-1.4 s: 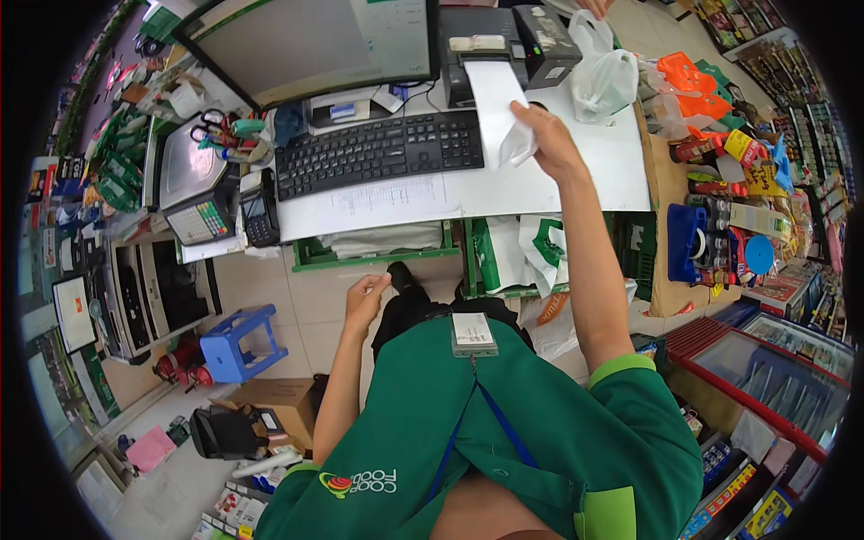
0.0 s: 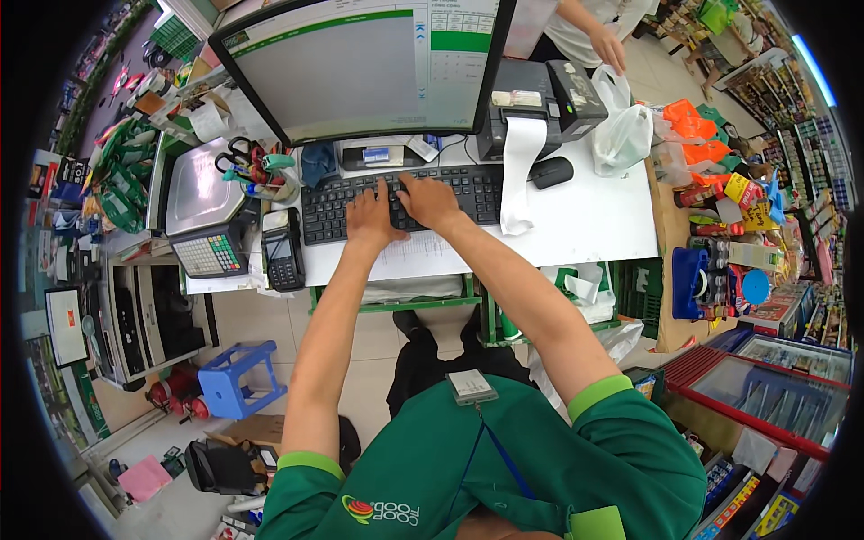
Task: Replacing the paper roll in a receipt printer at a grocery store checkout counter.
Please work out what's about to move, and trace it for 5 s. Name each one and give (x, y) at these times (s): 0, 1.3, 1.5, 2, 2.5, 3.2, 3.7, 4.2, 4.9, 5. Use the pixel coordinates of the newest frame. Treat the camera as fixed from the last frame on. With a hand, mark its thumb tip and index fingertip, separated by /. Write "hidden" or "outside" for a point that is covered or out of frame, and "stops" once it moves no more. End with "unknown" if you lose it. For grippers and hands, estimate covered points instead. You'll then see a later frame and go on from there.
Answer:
long blank strip of receipt paper: (518, 173) (518, 173) (516, 174) (548, 116) (537, 106) (529, 114) (534, 115) (537, 162) (548, 96) (550, 99)
small crumpled paper scrap: hidden hidden hidden hidden (431, 288) (445, 293) (472, 214) (497, 177) (502, 126) (503, 129)
left hand: (404, 240)/(380, 180) (415, 257)/(420, 287) (415, 278)/(433, 294) (425, 276)/(439, 293) (445, 278)/(452, 286) (465, 283)/(464, 294) (505, 217)/(478, 182) (513, 188)/(518, 183) (535, 125)/(523, 121) (536, 129)/(524, 125)
right hand: (401, 195)/(405, 182) (529, 173)/(543, 173) (522, 154)/(525, 167) (582, 115)/(566, 102) (564, 90)/(563, 79) (553, 85)/(558, 69) (546, 137)/(540, 123) (559, 142)/(552, 112) (526, 161)/(537, 145) (527, 161)/(537, 145)

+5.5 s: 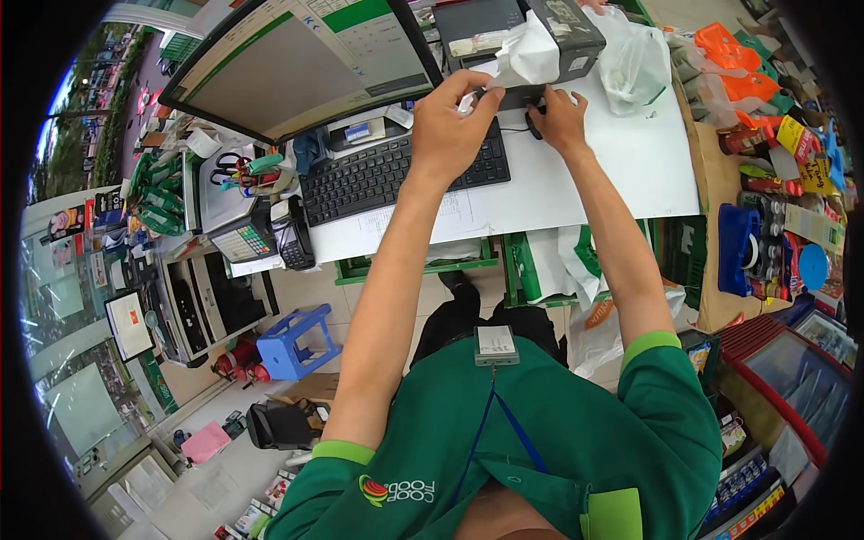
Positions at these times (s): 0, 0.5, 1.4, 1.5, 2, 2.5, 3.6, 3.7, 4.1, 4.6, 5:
long blank strip of receipt paper: (525, 57) (528, 70) (523, 77) (522, 78) (512, 78) (499, 100) (488, 97) (490, 97) (491, 98) (492, 100) (464, 70)
small crumpled paper scrap: (467, 103) (473, 110) (471, 118) (470, 119) (461, 125) (455, 137) (452, 147) (453, 147) (455, 149) (455, 150) (446, 126)
left hand: (499, 95)/(490, 87) (507, 103)/(492, 99) (501, 111)/(495, 104) (500, 112)/(494, 105) (493, 116)/(483, 109) (486, 129)/(476, 118) (485, 134)/(476, 121) (484, 135)/(477, 121) (485, 135)/(481, 116) (485, 137)/(480, 122) (477, 110)/(465, 109)
right hand: (532, 108)/(540, 95) (534, 108)/(539, 97) (530, 111)/(535, 97) (531, 111)/(535, 98) (535, 110)/(538, 96) (553, 72)/(550, 55) (532, 48)/(522, 28) stops

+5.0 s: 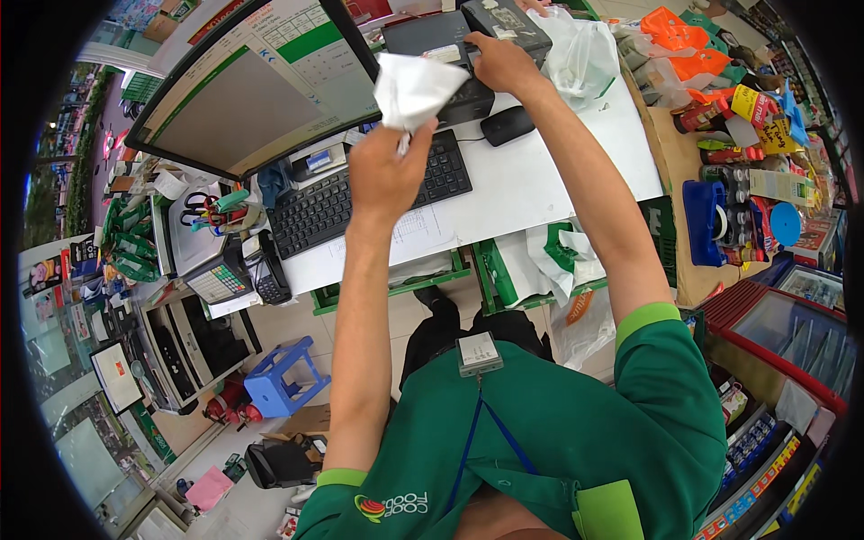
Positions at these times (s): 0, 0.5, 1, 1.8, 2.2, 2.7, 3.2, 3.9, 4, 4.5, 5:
long blank strip of receipt paper: (416, 88) (429, 33) (428, 31) (436, 49) (435, 50) (459, 120) (457, 138) stops
black receipt printer lid: (425, 38) (425, 38) (425, 38) (425, 38) (425, 38) (425, 38) (426, 18) stops
small crumpled paper scrap: (404, 144) hidden hidden hidden hidden hidden hidden (406, 51) (406, 50) (405, 51) (413, 53)
left hand: (432, 126)/(420, 126) (411, 49)/(398, 57) (412, 43)/(399, 50) (415, 32)/(408, 22) (409, 38)/(400, 33) (448, 167)/(436, 168) (451, 217)/(452, 208) (427, 24)/(430, 32) (426, 23)/(429, 31) (425, 25)/(431, 36) (428, 28)/(435, 37)
right hand: (480, 59)/(470, 39) (479, 55)/(467, 37) (480, 55)/(468, 40) (484, 57)/(468, 41) (489, 60)/(473, 42) (476, 57)/(465, 40) (467, 5)/outside (472, 10)/outside (472, 11)/outside (455, 17)/outside (460, 14)/outside

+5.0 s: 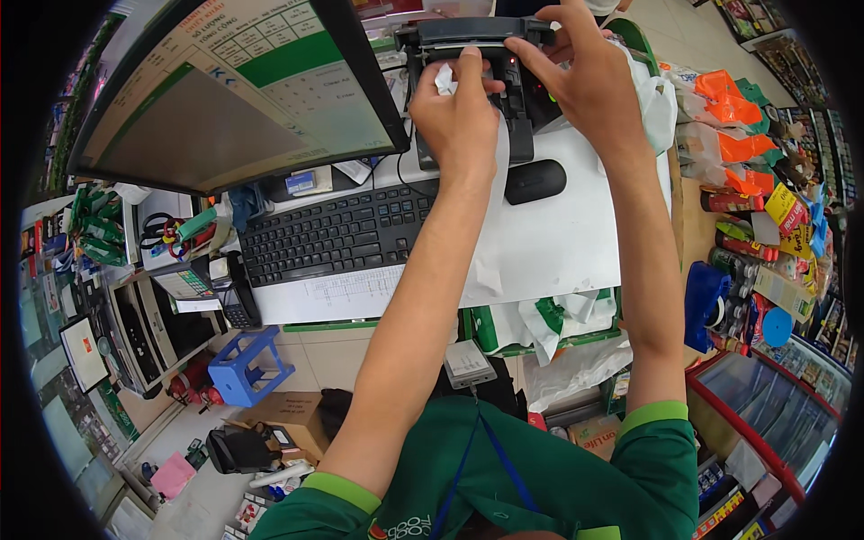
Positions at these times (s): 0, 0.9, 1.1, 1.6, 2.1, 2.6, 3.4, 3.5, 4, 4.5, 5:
long blank strip of receipt paper: (493, 223) (493, 223) (493, 223) (493, 223) (493, 223) (493, 223) (497, 222) (483, 222) (485, 236) (490, 270) (496, 272)
black receipt printer lid: (475, 32) (474, 43) (473, 46) (475, 46) (472, 51) (474, 56) (476, 72) (475, 72) (471, 80) (462, 87) (425, 186)
small crumpled paper scrap: (444, 80) (450, 90) (451, 92) (446, 96) (458, 133) (465, 133) (449, 285) (447, 279) (441, 256) (443, 294) (400, 323)
left hand: (474, 50)/(478, 62) (475, 60)/(477, 68) (474, 59)/(477, 70) (476, 58)/(477, 76) (495, 98)/(488, 97) (480, 91)/(481, 98) (490, 287)/(475, 293) (482, 274)/(462, 273) (474, 256)/(464, 262) (485, 302)/(480, 298) (492, 286)/(492, 300)
right hand: (523, 43)/(549, 21) (521, 54)/(541, 24) (521, 56)/(537, 22) (522, 73)/(539, 22) (525, 74)/(541, 23) (532, 80)/(541, 25) (531, 69)/(541, 55) (531, 69)/(544, 53) (516, 91)/(522, 71) (509, 105)/(472, 88) (509, 219)/(490, 182)

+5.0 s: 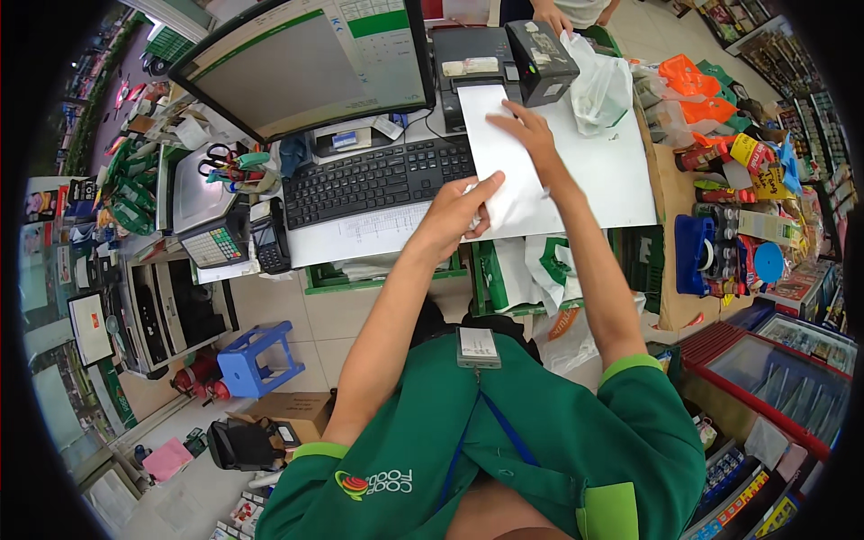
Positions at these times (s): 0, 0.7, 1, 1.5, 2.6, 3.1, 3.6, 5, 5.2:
long blank strip of receipt paper: (499, 155) (494, 162) (489, 141) (369, 263) (358, 289) (370, 287) (373, 287) (570, 259) (549, 243)
small crumpled paper scrap: (423, 244) (386, 288) (374, 302) hidden (354, 329) (367, 329) (368, 327) hidden hidden
printed receipt: hidden hidden hidden (474, 76) (476, 70) (479, 71) (481, 61) (593, 33) (593, 31)
left hand: (498, 178)/(499, 201) (375, 337)/(372, 347) (395, 297)/(380, 282) (354, 264)/(367, 268) (352, 313)/(354, 291) (363, 314)/(364, 292) (365, 312)/(366, 293) (598, 264)/(564, 270) (568, 253)/(551, 257)
right hand: (508, 151)/(493, 124) (502, 174)/(492, 154) (489, 176)/(483, 160) (392, 243)/(392, 224) (498, 76)/(501, 77) (489, 63)/(490, 56) (489, 34)/(486, 27) (613, 47)/(612, 46) (609, 42)/(604, 40)

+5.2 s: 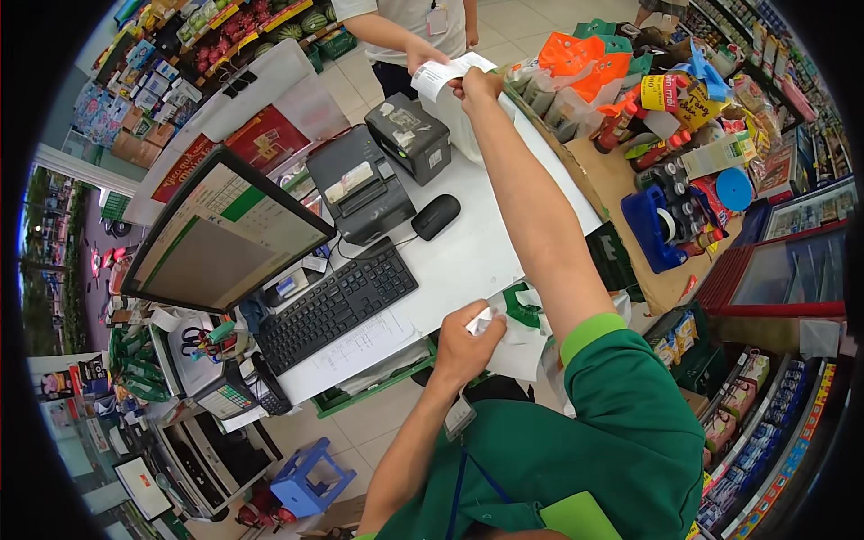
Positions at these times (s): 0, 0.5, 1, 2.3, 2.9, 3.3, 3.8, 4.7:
long blank strip of receipt paper: (479, 321) (393, 318) (535, 344) hidden hidden hidden hidden hidden
left hand: (501, 322)/(486, 333) (376, 309)/(366, 309) (531, 376)/(510, 335) (395, 275)/(384, 256) (396, 242)/(379, 226) (355, 182)/(359, 183) (347, 180)/(356, 183) (356, 220)/(366, 216)
right hand: (470, 73)/(466, 72) (399, 307)/(386, 298) (553, 326)/(537, 332) (392, 163)/(377, 147) (376, 146)/(368, 139) stops

